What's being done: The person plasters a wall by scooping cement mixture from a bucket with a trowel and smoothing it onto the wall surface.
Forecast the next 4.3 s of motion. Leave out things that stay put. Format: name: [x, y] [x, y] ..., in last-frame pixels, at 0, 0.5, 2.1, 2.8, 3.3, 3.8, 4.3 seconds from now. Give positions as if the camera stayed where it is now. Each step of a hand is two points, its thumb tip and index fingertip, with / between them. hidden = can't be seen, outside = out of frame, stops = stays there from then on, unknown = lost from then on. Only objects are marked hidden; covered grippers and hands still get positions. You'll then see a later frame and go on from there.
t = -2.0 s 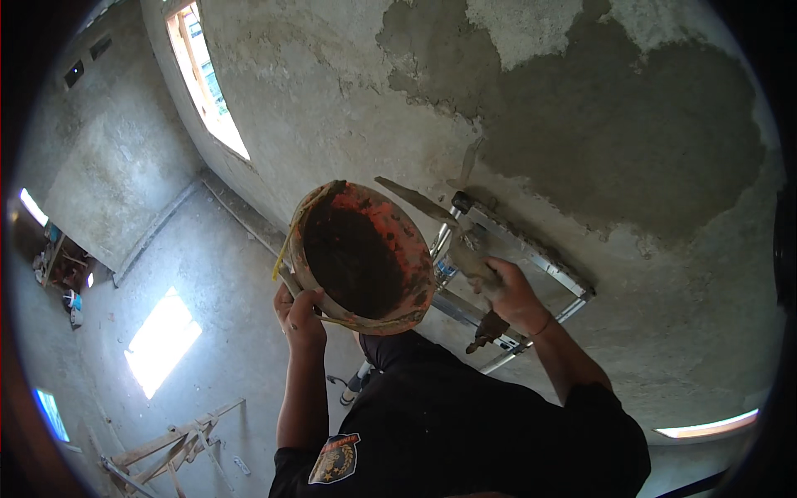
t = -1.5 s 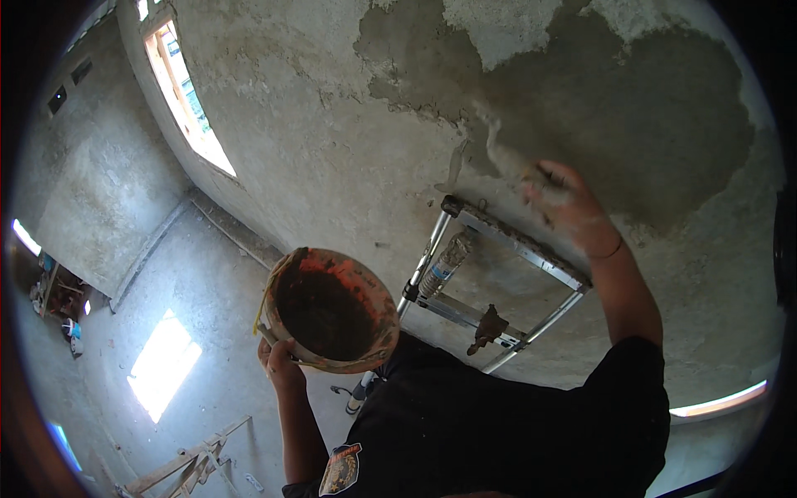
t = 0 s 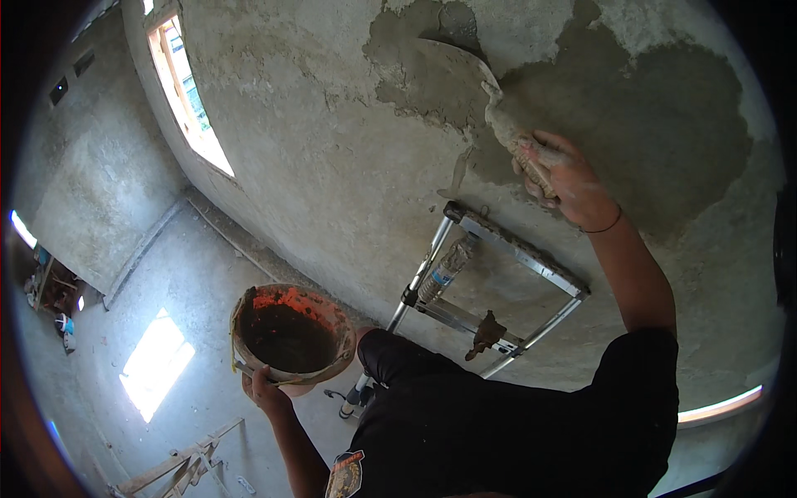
orange cement bucket: [293, 336] [298, 340] [301, 344] [300, 350] [297, 349] [299, 348] [304, 349]
cement trowel: [492, 100] [523, 60] [517, 120] [523, 118] [566, 84] [521, 87] [525, 78]
left hand: [264, 371]/[262, 362] [269, 372]/[267, 360] [271, 376]/[271, 367] [270, 381]/[268, 373] [269, 380]/[272, 375] [271, 380]/[269, 372] [274, 378]/[275, 370]
right hand: [525, 143]/[518, 145] [562, 102]/[552, 108] [552, 180]/[546, 160] [559, 164]/[555, 149] [596, 144]/[582, 140] [563, 133]/[558, 141] [572, 126]/[562, 135]

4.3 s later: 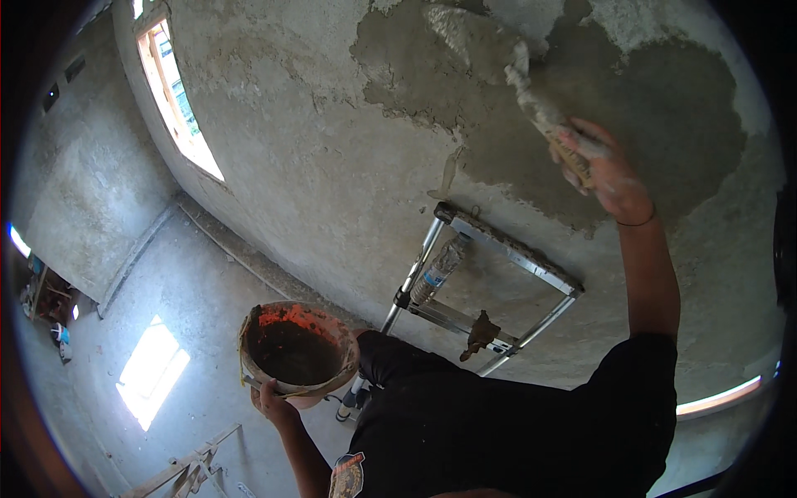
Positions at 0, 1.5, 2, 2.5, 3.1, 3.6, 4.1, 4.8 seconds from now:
orange cement bucket: [299, 352] [294, 358] [292, 360] [289, 365] [288, 369] [308, 328] [342, 305] [342, 305]
cement trowel: [517, 77] [526, 51] [538, 43] [548, 58] [573, 66] [391, 310] [382, 318] [385, 303]
left hand: [269, 382]/[270, 374] [268, 389]/[266, 382] [269, 391]/[267, 385] [266, 397]/[264, 393] [262, 400]/[262, 395] [286, 369]/[284, 360] [327, 359]/[322, 353] [323, 358]/[321, 353]
right hand: [564, 125]/[554, 133] [554, 95]/[544, 108] [566, 95]/[551, 105] [576, 121]/[558, 125] [598, 125]/[578, 127] [449, 340]/[433, 313] [423, 337]/[417, 316] [422, 326]/[417, 304]

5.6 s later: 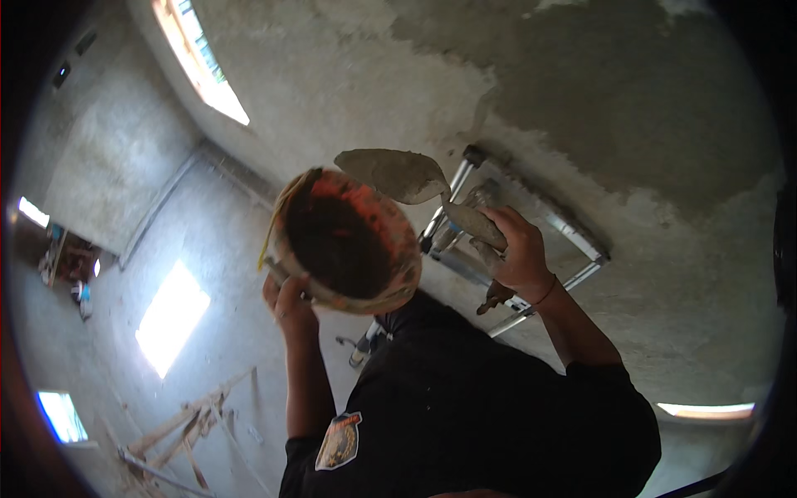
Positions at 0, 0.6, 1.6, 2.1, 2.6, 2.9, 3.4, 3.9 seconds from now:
orange cement bucket: [346, 240] [333, 259] [336, 260] [335, 260] [333, 259] [335, 257] [330, 263] [330, 267]
cement trowel: [438, 195] [583, 98] [569, 96] [584, 58] [614, 38] [606, 46] [611, 53] [558, 62]
left hand: [301, 278]/[300, 265] [286, 288]/[289, 274] [291, 290]/[292, 276] [293, 292]/[293, 276] [292, 292]/[292, 278] [292, 291]/[292, 275] [289, 296]/[288, 282] [283, 301]/[282, 288]
right hand: [485, 242]/[485, 207] [611, 169]/[608, 158] [603, 163]/[599, 140] [638, 115]/[634, 93] [682, 97]/[668, 80] [674, 97]/[659, 85] [645, 130]/[646, 103] [551, 123]/[539, 111]

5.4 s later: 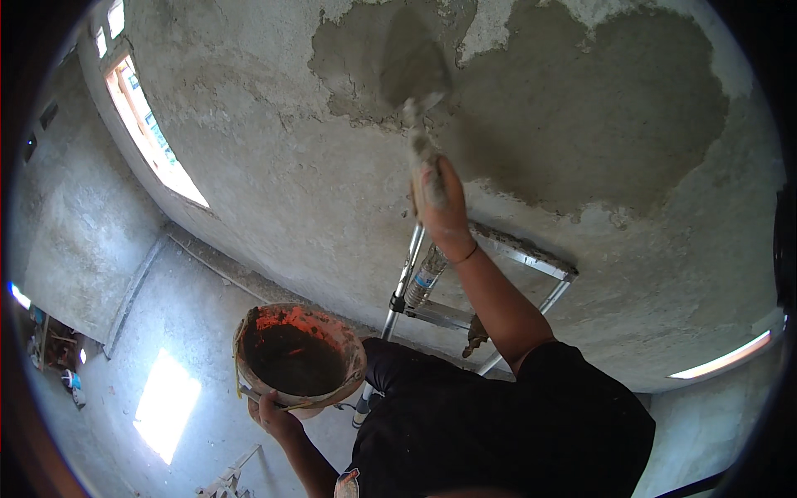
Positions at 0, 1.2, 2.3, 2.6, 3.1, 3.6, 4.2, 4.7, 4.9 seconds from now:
orange cement bucket: [300, 357] [300, 326] [296, 301] [305, 308] [304, 326] [294, 334] [295, 345] [294, 353] [295, 354]
cement trowel: [415, 110] [345, 314] [378, 290] [386, 242] [431, 127] [390, 129] [411, 113] [425, 111] [388, 121]
left hand: [267, 395]/[264, 383] [305, 392]/[297, 388] [282, 345]/[281, 337] [285, 351]/[282, 344] [277, 364]/[272, 352] [268, 373]/[265, 362] [270, 384]/[267, 372] [271, 389]/[268, 378] [272, 392]/[270, 382]
right hand: [427, 163]/[417, 169] [381, 327]/[377, 314] [427, 298]/[408, 314] [431, 281]/[406, 272] [405, 203]/[419, 180] [361, 181]/[370, 174] [388, 169]/[392, 162] [404, 170]/[408, 161] [393, 177]/[395, 173]

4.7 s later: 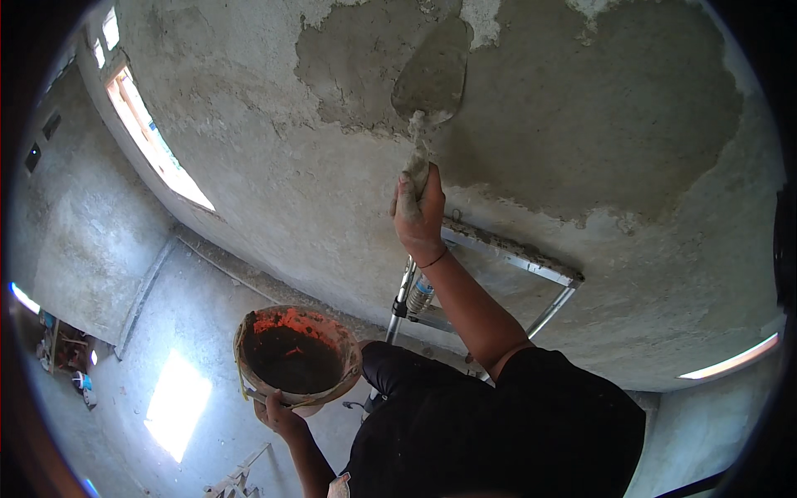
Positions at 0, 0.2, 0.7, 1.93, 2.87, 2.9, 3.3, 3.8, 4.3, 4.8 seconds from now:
orange cement bucket: [298, 357] [299, 359] [300, 366] [298, 376] [298, 393] [299, 394] [300, 396] [296, 392] [308, 368] [307, 335]
cement trowel: [421, 116] [384, 128] [382, 131] [398, 141] [428, 148] [429, 147] [414, 165] [424, 167] [351, 311] [354, 322]
left hand: [274, 393]/[272, 381] [276, 396]/[274, 386] [278, 402]/[272, 390] [279, 412]/[274, 401] [283, 430]/[275, 419] [283, 430]/[275, 418] [284, 433]/[276, 421] [279, 431]/[271, 419] [282, 409]/[279, 399] [297, 377]/[290, 378]
right hand: [401, 178]/[405, 168] [390, 186]/[393, 180] [390, 188]/[393, 180] [400, 195]/[405, 187] [429, 213]/[437, 193] [430, 209]/[438, 191] [438, 218]/[446, 197] [450, 217]/[452, 199] [406, 335]/[399, 313] [395, 326]/[391, 314]

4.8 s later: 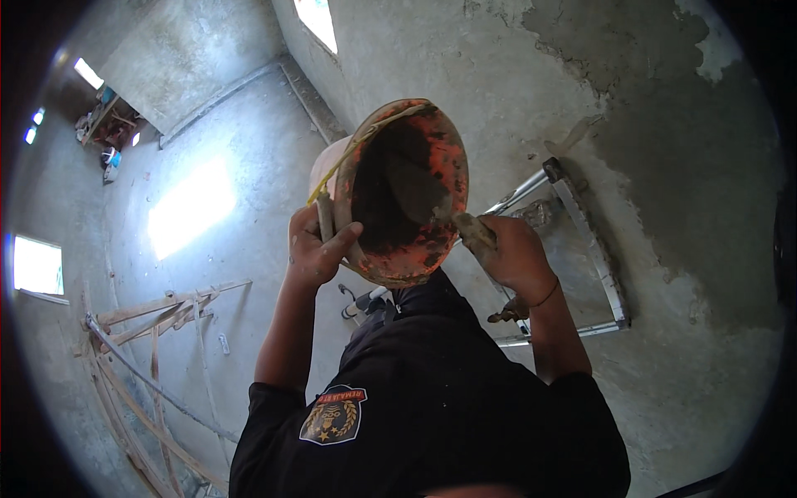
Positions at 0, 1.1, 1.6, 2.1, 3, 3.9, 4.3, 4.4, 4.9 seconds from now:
orange cement bucket: [396, 192] [388, 189] [380, 186] [393, 202] [381, 202] [374, 203] [367, 212] stops
cement trowel: [440, 212] [413, 234] [479, 204] [587, 134] [686, 81] [635, 62] [676, 125] [667, 122] [671, 129]
left hand: [357, 225]/[345, 224] [355, 229]/[349, 231] [335, 208]/[334, 204] [341, 212]/[343, 200] [334, 212]/[337, 198] [327, 216]/[330, 203] [323, 224]/[326, 210] stops
right hand: [475, 240]/[477, 228] [460, 233]/[436, 250] [517, 242]/[477, 237] [615, 196]/[582, 171] [646, 121]/[686, 111] [626, 123]/[655, 100] [629, 164]/[668, 153] [623, 163]/[662, 151] [628, 174]/[659, 163]

